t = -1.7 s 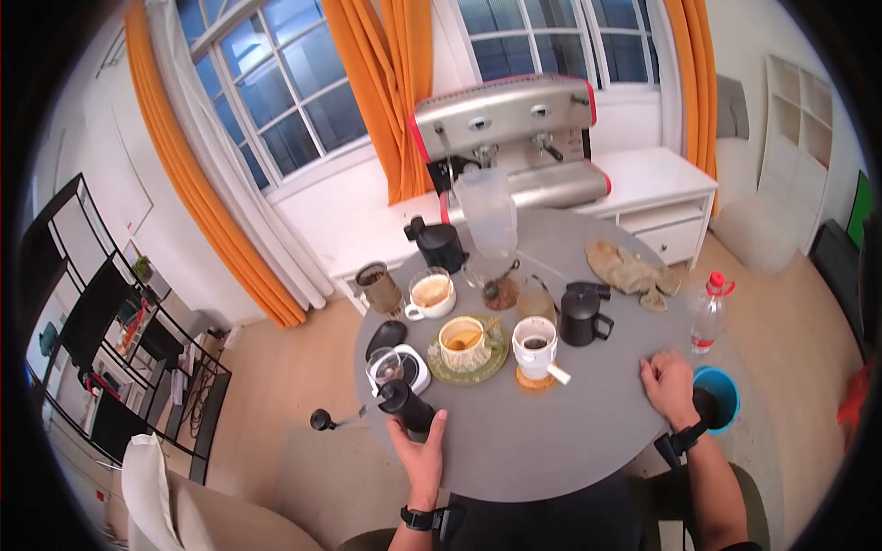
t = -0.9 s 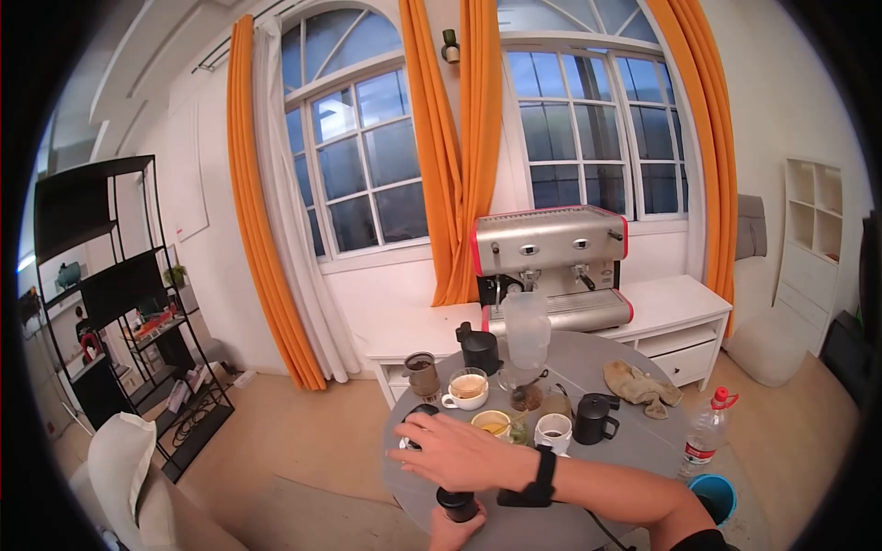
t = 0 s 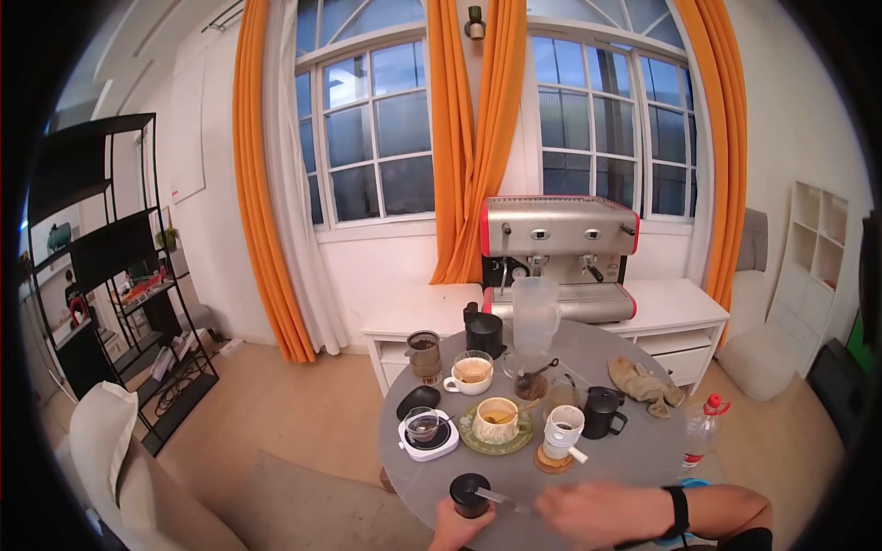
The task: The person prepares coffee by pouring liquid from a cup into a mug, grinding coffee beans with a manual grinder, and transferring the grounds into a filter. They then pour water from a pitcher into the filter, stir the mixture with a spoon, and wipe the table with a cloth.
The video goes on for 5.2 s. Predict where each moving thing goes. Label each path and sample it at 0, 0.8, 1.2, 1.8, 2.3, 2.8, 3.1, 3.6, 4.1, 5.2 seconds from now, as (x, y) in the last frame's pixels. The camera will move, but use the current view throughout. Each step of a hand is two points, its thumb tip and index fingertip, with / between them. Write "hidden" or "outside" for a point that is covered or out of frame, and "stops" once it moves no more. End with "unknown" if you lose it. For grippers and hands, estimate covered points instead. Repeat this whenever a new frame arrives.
grinder crank handle with lid and black knob: (500, 500) (499, 471) (459, 510) (506, 482) (505, 480) (504, 478) (469, 516) (489, 466) (472, 513) hidden
right hand: (569, 531)/(553, 509) (545, 463)/(539, 448) outside (562, 496)/(537, 465) (389, 494)/(372, 478) (558, 492)/(542, 465) outside (521, 445)/(511, 428) outside (387, 537)/(381, 525)

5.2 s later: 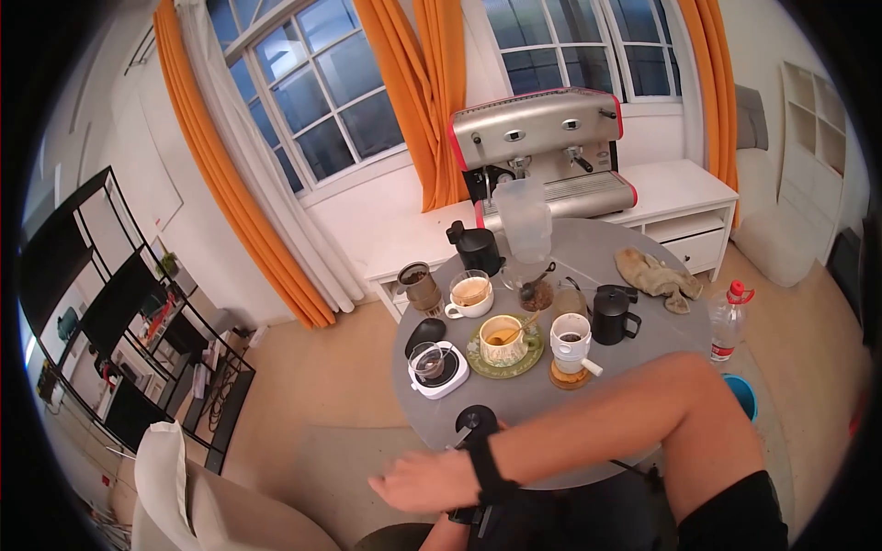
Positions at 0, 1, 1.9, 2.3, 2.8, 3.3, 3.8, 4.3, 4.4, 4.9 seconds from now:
grinder crank handle with lid and black knob: hidden (458, 444) (472, 458) (459, 402) (505, 434) (463, 410) (512, 428) (477, 399) (472, 395) (497, 448)
left hand: (500, 439)/(496, 430) (511, 441)/(504, 430) (513, 439)/(507, 428) (513, 436)/(508, 433) (513, 436)/(507, 433) (512, 435)/(506, 431) (517, 435)/(511, 429) stops
right hand: (401, 491)/(394, 480) (414, 496)/(404, 485) (453, 520)/(443, 506) (434, 381)/(426, 366) (553, 464)/(533, 442) (415, 392)/(412, 386) (569, 450)/(556, 427) (416, 404)/(409, 397) (447, 369)/(446, 363) (530, 506)/(520, 487)

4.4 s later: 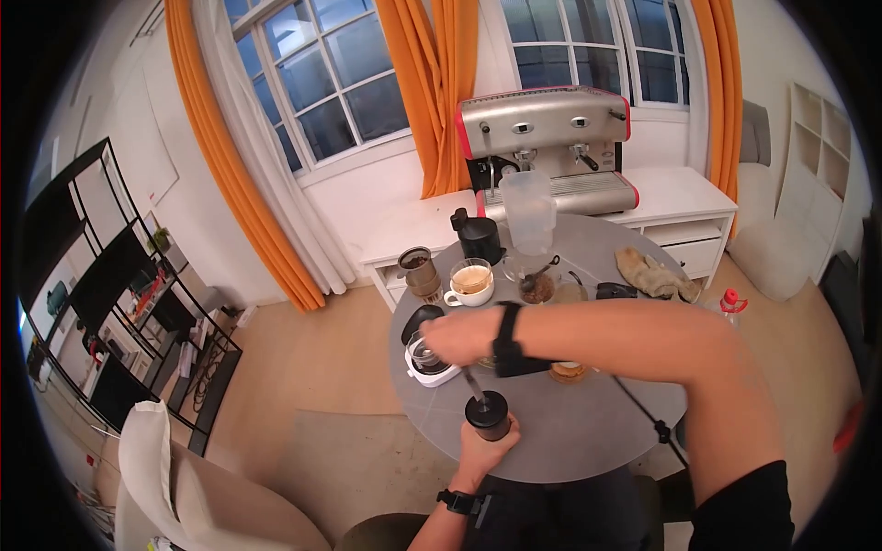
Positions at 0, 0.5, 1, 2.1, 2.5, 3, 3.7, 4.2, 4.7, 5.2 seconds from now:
grinder crank handle with lid and black knob: (473, 384) (503, 438) (480, 381) (512, 391) (472, 431) (494, 379) (508, 390) (519, 398) (508, 378) (498, 358)
right hand: (449, 357)/(448, 350) (536, 498)/(526, 478) (465, 356)/(460, 347) (551, 364)/(542, 346) (436, 492)/(427, 477) (503, 349)/(496, 330) (399, 442)/(381, 423) (575, 382)/(567, 359) (399, 433)/(379, 413) (507, 314)/(509, 295)

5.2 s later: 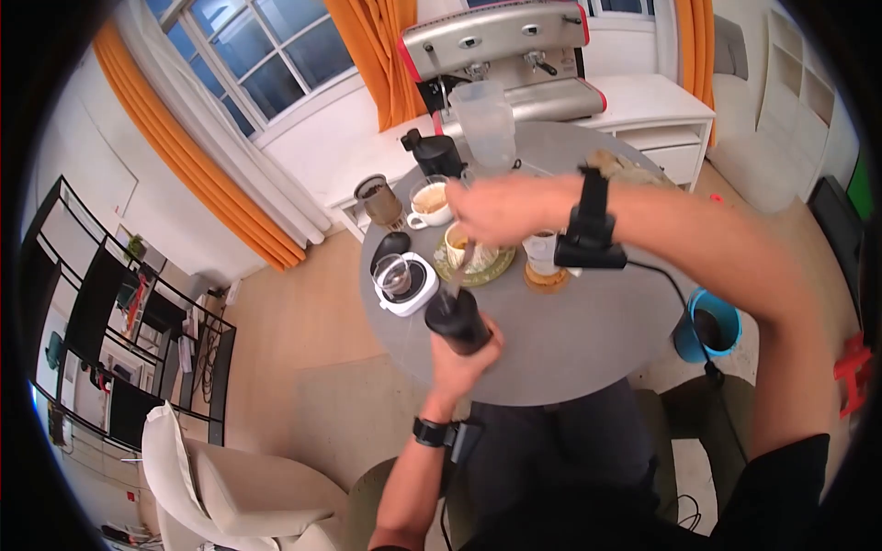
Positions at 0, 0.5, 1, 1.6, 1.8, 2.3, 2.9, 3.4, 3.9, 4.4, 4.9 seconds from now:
black manual coffee grinder body: (459, 322) (425, 218) (439, 229) (427, 241) (416, 254) (471, 311) (414, 328) (499, 359) (409, 330) (413, 328) (417, 326)
grinder crank handle with lid and black knob: (460, 273) (411, 96) (434, 113) (434, 129) (441, 160) (427, 356) (367, 312) (392, 331) (388, 311) (413, 289) (412, 288)
left hand: (498, 340)/(488, 328) (452, 221)/(455, 209) (484, 236)/(479, 223) (477, 250)/(472, 236) (473, 277)/(466, 265) (504, 328)/(482, 314) (457, 331)/(446, 325) (522, 360)/(503, 334) (447, 328)/(440, 327) stops
right hand: (461, 222)/(463, 203) (430, 72)/(452, 63) (445, 88)/(464, 77) (454, 106)/(470, 97) (486, 129)/(498, 119) (510, 405)/(508, 377) (466, 273)/(468, 248) (405, 267)/(411, 248) (472, 286)/(477, 263) (475, 269)/(478, 234) (454, 314)/(404, 293)

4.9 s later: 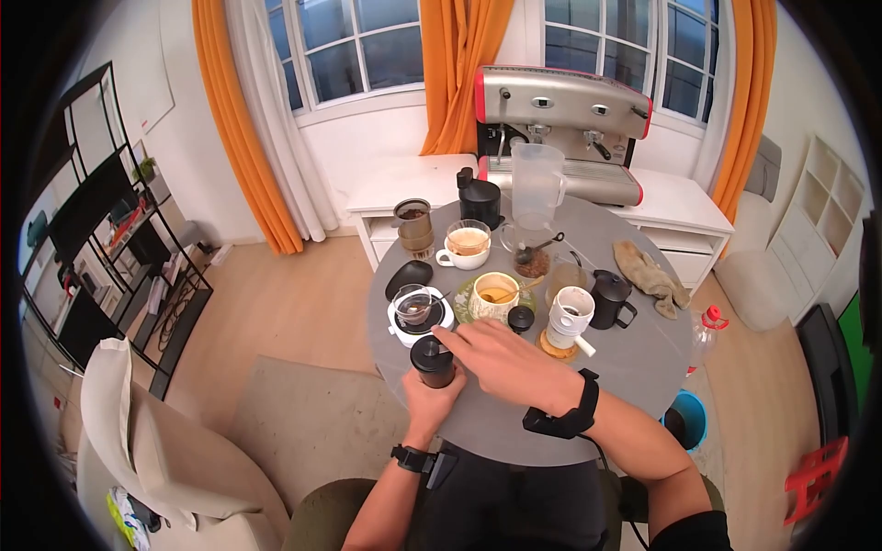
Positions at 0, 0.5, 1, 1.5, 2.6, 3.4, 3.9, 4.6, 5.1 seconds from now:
black manual coffee grinder body: (434, 364) (436, 373) (422, 357) stops
grinder crank handle with lid and black knob: (477, 335) (488, 330) (501, 363) (501, 367) stops
small clear glass cup: (415, 306) (415, 306) (415, 306) (415, 306) (408, 294) (414, 281) (421, 294) (406, 318) (387, 337)
small metal spoon: (433, 302) (433, 302) (433, 302) (433, 302) (423, 291) (471, 280) (464, 279) hidden hidden
left hand: (463, 369)/(453, 364) (460, 375)/(454, 372) (453, 362)/(443, 360) (412, 372)/(381, 340) (429, 315)/(398, 253) (444, 316)/(403, 226) (450, 342)/(402, 234) (454, 375)/(426, 323) (451, 373)/(429, 328)
right hand: (478, 363)/(438, 330) (504, 350)/(483, 313) (490, 372)/(485, 345) (495, 376)/(485, 352) (438, 293)/(434, 290) (436, 260)/(437, 279) (437, 274)/(440, 287) (427, 335)/(431, 293) (429, 360)/(408, 306)

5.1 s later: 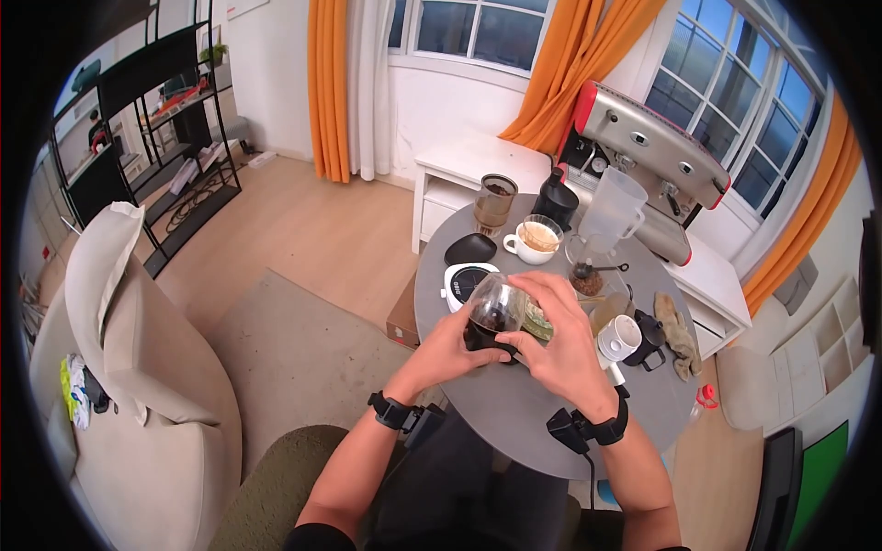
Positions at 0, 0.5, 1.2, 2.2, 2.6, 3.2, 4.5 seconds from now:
grinder crank handle with lid and black knob: (537, 371) (537, 371) (537, 371) (537, 371) (537, 371) (535, 367) (522, 322)
small clear glass cup: (499, 304) (515, 290) (481, 279) stops
left hand: (511, 358)/(501, 307) (502, 366)/(489, 322) (501, 365)/(485, 324) (501, 365)/(487, 330) (499, 365)/(488, 329) (496, 365)/(487, 331) (514, 365)/(502, 328)
right hand: (509, 339)/(513, 280) (519, 321)/(535, 277) (482, 269)/(492, 280) (524, 219)/(510, 239) (503, 250)/(508, 270) (516, 361)/(516, 349) (536, 336)/(518, 304)

